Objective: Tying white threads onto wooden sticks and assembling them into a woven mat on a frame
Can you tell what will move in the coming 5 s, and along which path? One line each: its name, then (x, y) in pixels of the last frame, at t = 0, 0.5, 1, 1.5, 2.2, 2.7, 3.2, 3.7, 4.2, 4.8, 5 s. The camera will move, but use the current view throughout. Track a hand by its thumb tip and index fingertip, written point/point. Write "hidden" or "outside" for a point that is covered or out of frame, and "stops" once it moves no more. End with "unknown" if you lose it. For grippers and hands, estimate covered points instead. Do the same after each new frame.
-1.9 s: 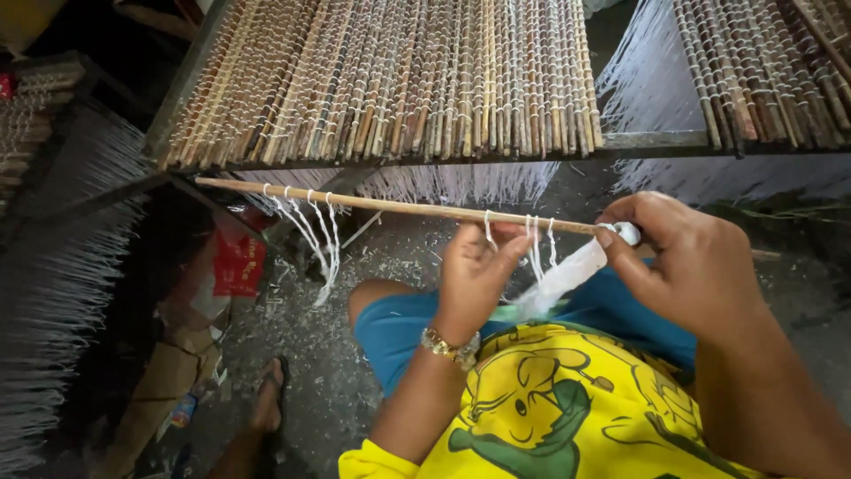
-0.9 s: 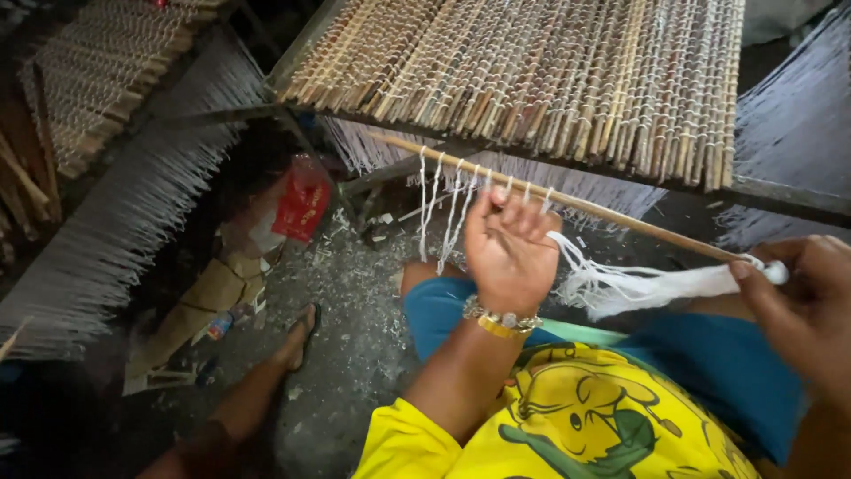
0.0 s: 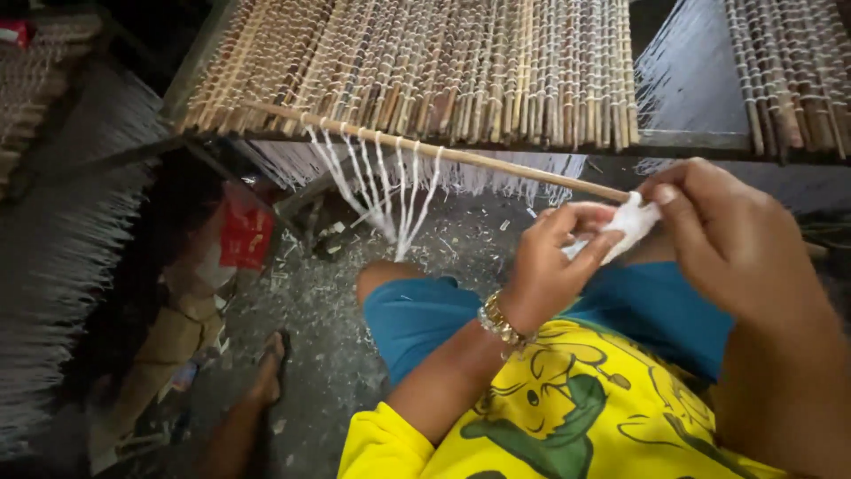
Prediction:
wooden stick with hanging white threads: (445, 153) (411, 171) (414, 169) (416, 166) (423, 179) (415, 165) (425, 167) (496, 82) (427, 175) (360, 169) (356, 174)
bundle of white threads: (622, 232) (595, 251) (588, 248) (604, 247) (588, 256) (587, 251) (572, 233) (642, 220) (580, 257) (580, 240) (566, 250)
left hand: (615, 235)/(612, 218) (589, 231)/(589, 221) (550, 213)/(564, 212) (589, 234)/(596, 225) (494, 208)/(504, 212) (501, 201)/(521, 226) (433, 188)/(445, 200) (444, 260)/(458, 269) (521, 198)/(541, 189) (565, 233)/(571, 244) (534, 220)/(553, 219)
right hand: (663, 193)/(648, 197) (616, 220)/(628, 213) (617, 219)/(629, 216) (619, 218)/(626, 216) (627, 223)/(635, 215) (623, 218)/(629, 215) (613, 212)/(626, 206) (703, 139)/(714, 137) (631, 227)/(624, 214) (622, 213)/(599, 204) (589, 218)/(604, 213)

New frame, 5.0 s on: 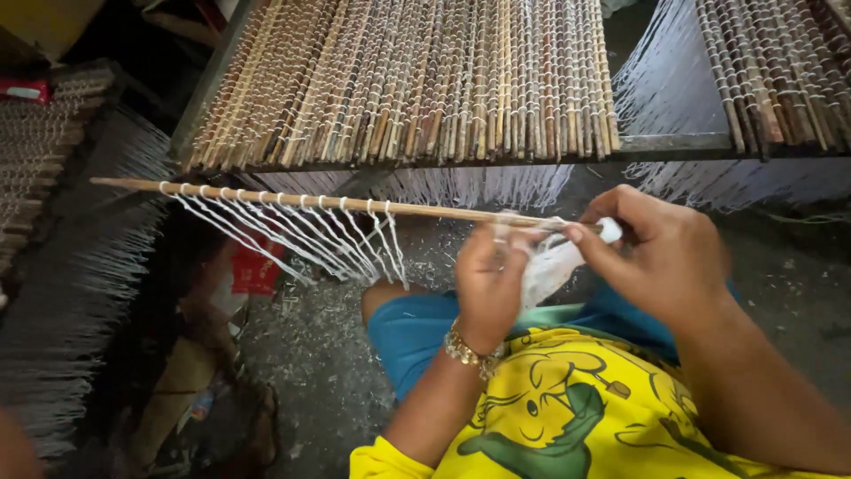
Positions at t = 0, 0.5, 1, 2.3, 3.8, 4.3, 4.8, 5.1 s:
wooden stick with hanging white threads: (346, 204) (328, 198) (337, 183) (342, 188) (345, 191) (340, 180) (334, 180) (334, 184)
bundle of white threads: (555, 263) (563, 259) (560, 263) (564, 267) (585, 261) (581, 255) (575, 255) (571, 264)
left hand: (520, 236)/(538, 234) (547, 244)/(540, 222) (530, 242)/(536, 241) (454, 222)/(466, 245) (583, 249)/(577, 245) (566, 246)/(576, 242) (556, 240)/(570, 233) (556, 249)/(569, 246)
right hand: (574, 231)/(589, 225) (596, 218)/(578, 224) (596, 226)/(576, 223) (582, 234)/(595, 226) (601, 229)/(595, 214) (608, 222)/(588, 215) stops

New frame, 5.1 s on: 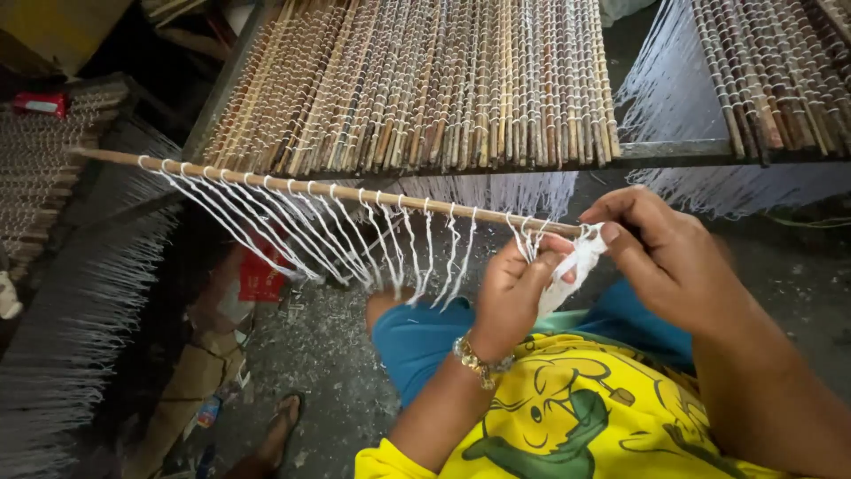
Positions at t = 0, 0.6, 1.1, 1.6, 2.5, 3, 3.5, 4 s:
wooden stick with hanging white threads: (338, 192) (344, 175) (354, 192) (289, 244) (340, 227) (355, 209) (338, 199) outside
bundle of white threads: (572, 270) (560, 260) (571, 266) (753, 268) hidden hidden hidden (693, 315)
left hand: (557, 255)/(570, 252) (585, 265)/(554, 246) (544, 243)/(548, 231) (427, 239)/(441, 226) (549, 257)/(563, 263) (526, 240)/(547, 235) (495, 246)/(510, 275) (526, 269)/(535, 290)
right hand: (606, 226)/(586, 220) (601, 226)/(577, 220) (604, 232)/(577, 219) (806, 256)/(793, 229) (610, 281)/(594, 261) (617, 259)/(593, 240) (625, 257)/(587, 231) outside

